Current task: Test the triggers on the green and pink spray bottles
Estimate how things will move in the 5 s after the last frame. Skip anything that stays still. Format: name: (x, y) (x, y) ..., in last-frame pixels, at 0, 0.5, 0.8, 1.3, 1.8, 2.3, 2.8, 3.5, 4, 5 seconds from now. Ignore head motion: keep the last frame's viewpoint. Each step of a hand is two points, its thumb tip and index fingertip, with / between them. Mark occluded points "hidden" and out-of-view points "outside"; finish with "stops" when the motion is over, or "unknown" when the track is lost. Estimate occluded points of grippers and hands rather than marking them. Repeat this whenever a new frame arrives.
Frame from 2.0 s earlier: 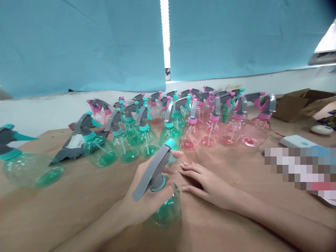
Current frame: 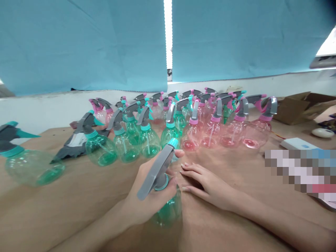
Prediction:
green spray bottle with grey trigger head: (165, 192) (164, 192) (164, 192) (165, 191) (165, 191) (165, 192) (165, 194) (120, 209) (51, 195) (62, 167)
left hand: (177, 179)/(183, 151) (174, 180)/(178, 171) unknown
right hand: (186, 190)/(180, 174) (185, 191)/(179, 173) (185, 190)/(180, 173) (185, 191)/(180, 173) (185, 191)/(180, 173) (185, 190)/(180, 174) (185, 190)/(179, 174) outside/(130, 191) (31, 228)/(66, 178) (71, 174)/(83, 160)

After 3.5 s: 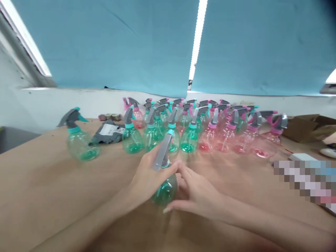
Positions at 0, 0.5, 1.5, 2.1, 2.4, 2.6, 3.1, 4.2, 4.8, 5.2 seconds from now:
green spray bottle with grey trigger head: (164, 176) (103, 163) (106, 145) (106, 145) (106, 144) (107, 143) (105, 142) (110, 135) stops
green spray bottle with grey trigger head: (132, 137) (132, 137) (132, 137) (132, 139) (132, 138) (131, 138) (130, 140) (193, 168) (209, 170) (204, 166)
left hand: (177, 161)/(176, 152) (75, 167)/(73, 162) (108, 188)/(110, 187) (111, 186)/(113, 186) (120, 168)/(122, 163) (121, 163)/(123, 159) (119, 162)/(120, 161) (181, 160)/(178, 164) (221, 161)/(212, 131) (218, 149)/(218, 138)
right hand: (168, 213)/(166, 168) (92, 183)/(111, 154) (116, 151)/(122, 143) (123, 141)/(133, 128) (124, 141)/(135, 129) (124, 141)/(134, 130) (123, 142)/(134, 131) (190, 176)/(197, 161) (211, 185)/(209, 160) (201, 192)/(200, 157)

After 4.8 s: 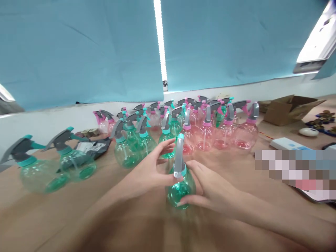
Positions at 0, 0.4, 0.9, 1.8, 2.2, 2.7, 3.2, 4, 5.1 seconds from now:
green spray bottle with grey trigger head: (181, 183) (173, 180) (169, 183) (167, 172) stops
left hand: (183, 176)/(178, 139) (182, 161)/(182, 147) (174, 165)/(179, 161) (175, 156)/(177, 143) (175, 156)/(176, 141) (174, 156)/(176, 141) (172, 157)/(175, 148) (171, 154)/(173, 141) (171, 155)/(174, 141)
right hand: (180, 203)/(179, 173) (168, 215)/(169, 170) (181, 216)/(173, 174) (179, 214)/(171, 175) (180, 212)/(172, 174) (181, 211)/(172, 174) (181, 207)/(172, 175) (180, 203)/(172, 174) (184, 182)/(181, 166)

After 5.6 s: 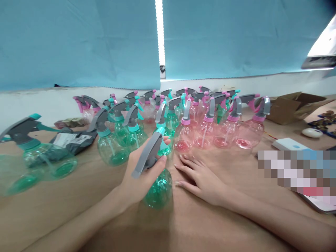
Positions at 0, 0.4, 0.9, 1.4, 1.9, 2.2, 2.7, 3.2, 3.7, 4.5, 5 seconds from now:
left hand: (165, 156)/(169, 141) (165, 155)/(168, 140) (163, 155)/(168, 146) (163, 157)/(168, 145) (165, 156)/(169, 142) (165, 155)/(168, 141) (164, 155)/(168, 141) (165, 155)/(169, 143) (163, 157)/(164, 155) (167, 160)/(175, 141) (166, 160)/(172, 148)
right hand: (179, 185)/(176, 166) (179, 184)/(175, 166) (179, 183)/(176, 166) (180, 178)/(180, 163) (180, 178)/(178, 163) (181, 177)/(181, 161) (181, 178)/(182, 162) (181, 177)/(182, 161) (181, 177)/(183, 161) (181, 179)/(179, 163) (181, 179)/(180, 164)

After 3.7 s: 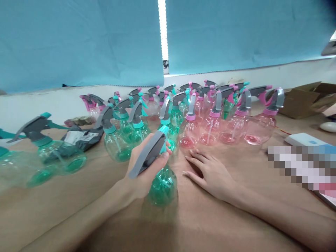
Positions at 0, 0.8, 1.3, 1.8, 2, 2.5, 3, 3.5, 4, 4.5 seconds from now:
green spray bottle with grey trigger head: (161, 174) (161, 174) (161, 173) (161, 173) (161, 173) (161, 173) (161, 173) (164, 183) (156, 190) (68, 214)
left hand: (168, 153)/(169, 150) (172, 155)/(180, 136) (171, 155)/(176, 143) unknown
right hand: (186, 173)/(187, 157) (186, 175)/(184, 159) (186, 175)/(185, 160) (186, 174)/(185, 160) (186, 175)/(184, 160) (186, 175)/(185, 160) (186, 175)/(185, 159) (186, 174)/(185, 160) (185, 174)/(184, 162) (148, 170)/(147, 163)

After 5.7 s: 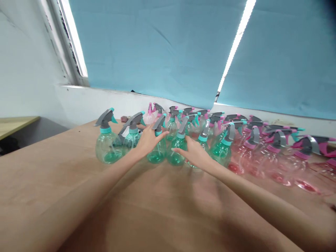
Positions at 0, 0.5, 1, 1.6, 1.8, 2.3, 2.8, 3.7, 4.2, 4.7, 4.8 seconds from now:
green spray bottle with grey trigger head: (178, 146) (178, 148) (177, 150) (177, 150) (177, 152) (195, 197) (222, 196) (238, 183) (234, 186) (234, 181) (234, 182)
left hand: (167, 132)/(165, 124) (162, 138)/(156, 122) (162, 142)/(150, 121) (159, 143)/(146, 119) (156, 150)/(143, 128) (217, 175)/(202, 149) (236, 170)/(239, 157) (249, 167)/(252, 158) (239, 168)/(244, 164) (244, 165)/(246, 157) (244, 165)/(246, 156)
right hand: (174, 148)/(181, 140) (173, 151)/(180, 141) (173, 153)/(180, 143) (174, 154)/(181, 142) (174, 156)/(181, 143) (192, 210)/(196, 184) (222, 213)/(220, 180) (246, 204)/(230, 181) stops

